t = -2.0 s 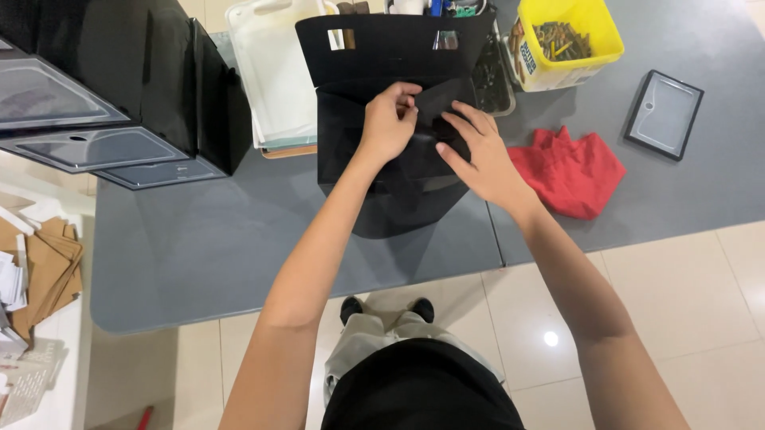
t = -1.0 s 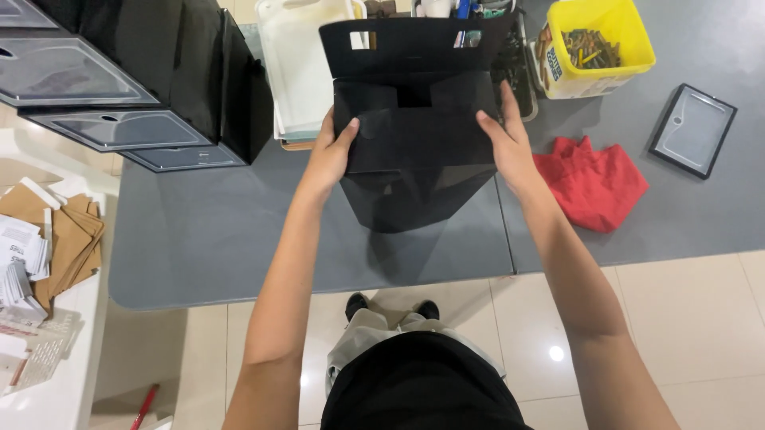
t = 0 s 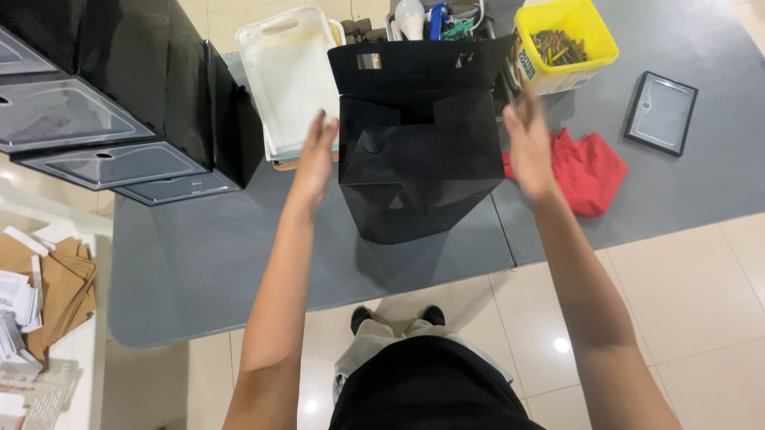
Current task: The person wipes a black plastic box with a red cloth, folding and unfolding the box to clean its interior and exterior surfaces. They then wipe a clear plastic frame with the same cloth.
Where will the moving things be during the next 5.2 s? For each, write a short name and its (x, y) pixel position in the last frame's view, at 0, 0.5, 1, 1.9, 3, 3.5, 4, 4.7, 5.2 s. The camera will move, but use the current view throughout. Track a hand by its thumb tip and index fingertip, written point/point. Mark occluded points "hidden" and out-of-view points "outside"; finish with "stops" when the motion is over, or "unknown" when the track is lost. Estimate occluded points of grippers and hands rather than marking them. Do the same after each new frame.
left hand: (336, 125)/(326, 113) (363, 131)/(331, 97) (371, 144)/(330, 104) (375, 137)/(368, 74) (372, 126)/(381, 111) (371, 128)/(378, 116) (377, 129)/(380, 117) (371, 123)/(377, 117) (369, 126)/(371, 111)
right hand: (508, 110)/(522, 82) (423, 89)/(432, 31) (393, 150)/(397, 98) (395, 136)/(382, 99) (387, 136)/(397, 120) (392, 125)/(389, 112) (389, 125)/(395, 119) (392, 125)/(397, 119) (391, 124)/(389, 112)

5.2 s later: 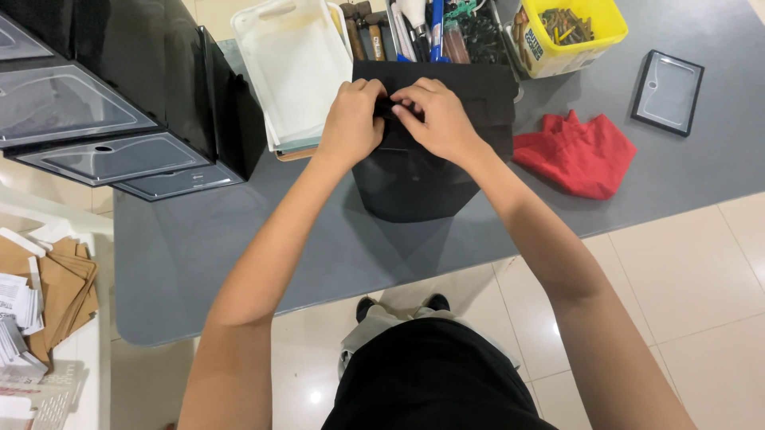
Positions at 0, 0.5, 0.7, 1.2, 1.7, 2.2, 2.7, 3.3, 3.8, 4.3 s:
black plastic box: (430, 141) (433, 137) (429, 137) (416, 138) stops
left hand: (375, 116)/(377, 100) (409, 128)/(387, 96) (453, 132)/(435, 77) (458, 100)/(458, 87) (461, 106)/(462, 89) (459, 98)/(459, 91) (456, 98)/(457, 90) (459, 100)/(462, 94) (457, 103)/(460, 95) (465, 124)/(462, 97)
right hand: (398, 112)/(396, 100) (505, 122)/(500, 90) (506, 120)/(504, 88) (477, 124)/(519, 92) (463, 126)/(484, 98) (474, 128)/(501, 83) (472, 132)/(499, 78) (480, 118)/(496, 85) (470, 114)/(490, 91) (477, 116)/(494, 92)

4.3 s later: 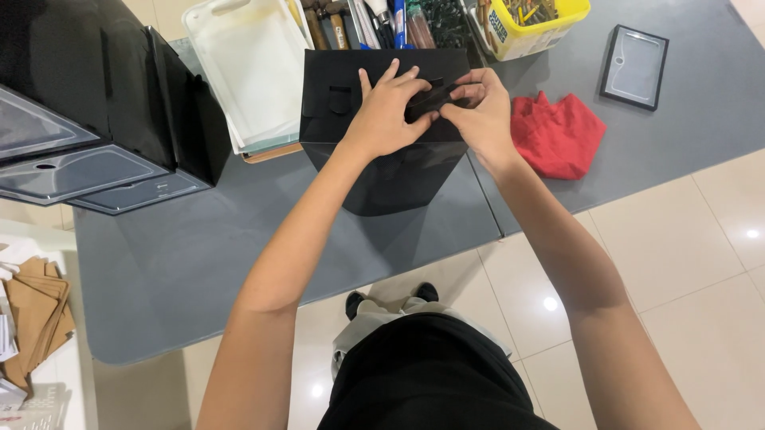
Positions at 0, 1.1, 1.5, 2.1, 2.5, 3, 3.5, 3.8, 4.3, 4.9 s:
black plastic box: (385, 130) (383, 128) (381, 127) (387, 120) (408, 126) (401, 140) (406, 170) (434, 171) (448, 119) (403, 130)
left hand: (432, 118)/(427, 90) (424, 108)/(423, 100) (425, 109)/(420, 105) (435, 99)/(436, 88) (404, 105)/(392, 62) (346, 99)/(329, 80) (344, 138)/(330, 104) (361, 148)/(339, 102) (377, 189)/(356, 125) (352, 204)/(339, 175)
right hand: (444, 108)/(459, 82) (446, 101)/(448, 80) (446, 101)/(448, 81) (448, 105)/(449, 92) (476, 107)/(490, 68) (475, 108)/(456, 112) (480, 135)/(482, 132) (511, 162)/(518, 150) (541, 184)/(550, 133) (441, 210)/(459, 175)

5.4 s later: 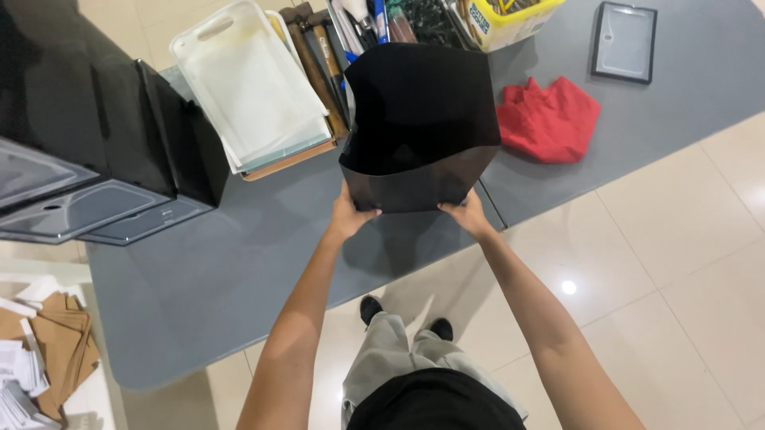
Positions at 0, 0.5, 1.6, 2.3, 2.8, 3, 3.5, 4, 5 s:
black plastic box: (418, 129) (466, 120) (527, 128) (515, 83) (486, 50) (497, 48) (562, 32) (534, 19) (541, 22)
red cloth: (549, 119) (549, 119) (549, 119) (549, 119) (525, 70) (519, 79) (608, 44) (598, 130) (546, 208)
clear plastic panel with black frame: (624, 42) (624, 42) (624, 42) (624, 42) (624, 42) (624, 42) outside (621, 45) (569, 139)
left hand: (377, 211)/(351, 172) (396, 190)/(387, 155) (432, 136)/(454, 70) (431, 112)/(433, 99) (392, 58)/(392, 51) (406, 54)/(407, 45) (453, 37)/(451, 40) (441, 50)/(439, 47) (552, 171)/(548, 183)
right hand: (440, 205)/(452, 179) (457, 204)/(482, 183) (576, 228)/(560, 201) (569, 184)/(547, 161) (510, 111)/(523, 95) (513, 116)/(518, 105) (572, 63)/(593, 36) (580, 110)/(593, 124) (532, 207)/(557, 185)

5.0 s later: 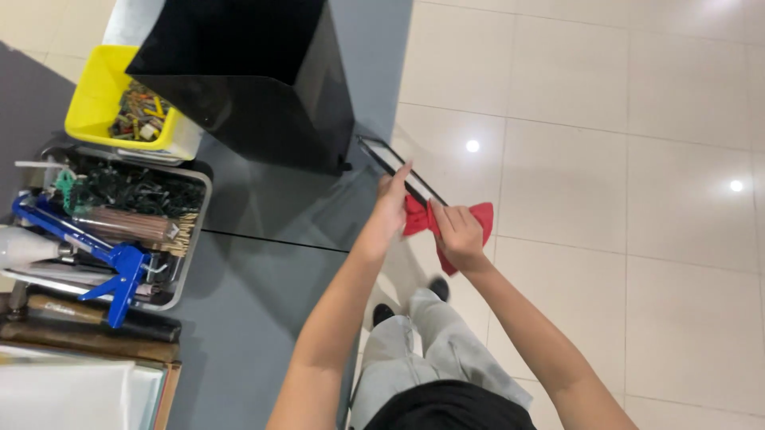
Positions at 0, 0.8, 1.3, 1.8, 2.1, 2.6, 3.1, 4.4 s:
red cloth: (448, 229) (633, 196) (648, 205) (650, 210) (667, 204) (610, 206) (568, 225) (334, 319)
clear plastic panel with black frame: (404, 176) (530, 200) (549, 212) (552, 217) (563, 209) (523, 185) (501, 178) (312, 309)
left hand: (408, 165)/(413, 167) (539, 223)/(545, 175) (561, 243)/(574, 196) (556, 247)/(571, 204) (561, 244)/(582, 196) (515, 196)/(529, 175) (481, 193)/(497, 176) (301, 398)/(298, 340)
right hand: (434, 225)/(433, 198) (580, 157)/(595, 137) (610, 160)/(615, 142) (610, 171)/(638, 156) (630, 159)/(651, 145) (545, 162)/(561, 127) (497, 179)/(522, 136) (313, 294)/(310, 248)

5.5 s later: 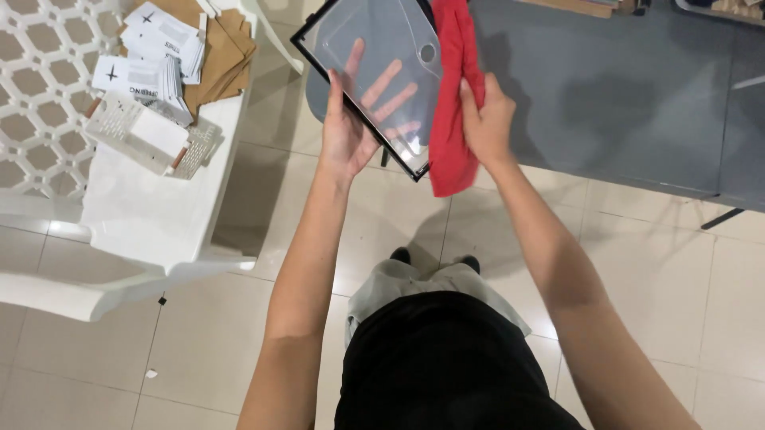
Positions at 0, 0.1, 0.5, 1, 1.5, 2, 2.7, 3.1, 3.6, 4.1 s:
red cloth: (455, 102) (461, 97) (473, 177) (407, 125) (362, 125) (422, 108) (498, 60) (508, 80) stops
clear plastic panel with black frame: (377, 78) (384, 72) (427, 113) (411, 112) (362, 132) (377, 141) (359, 116) (484, 103) (666, 126) outside
left hand: (323, 69)/(355, 38) (331, 65)/(360, 43) (369, 96)/(381, 83) (403, 123)/(391, 104) (343, 149)/(336, 132) (352, 149)/(341, 128) (332, 152)/(323, 138) (435, 126)/(433, 115) (602, 122)/(597, 123) (737, 114)/(730, 114)
right hand: (463, 84)/(476, 69) (472, 87)/(483, 78) (492, 168)/(480, 148) (403, 116)/(407, 79) (350, 123)/(359, 89) (428, 81)/(422, 81) (506, 53)/(535, 59) (589, 122)/(603, 112) outside outside

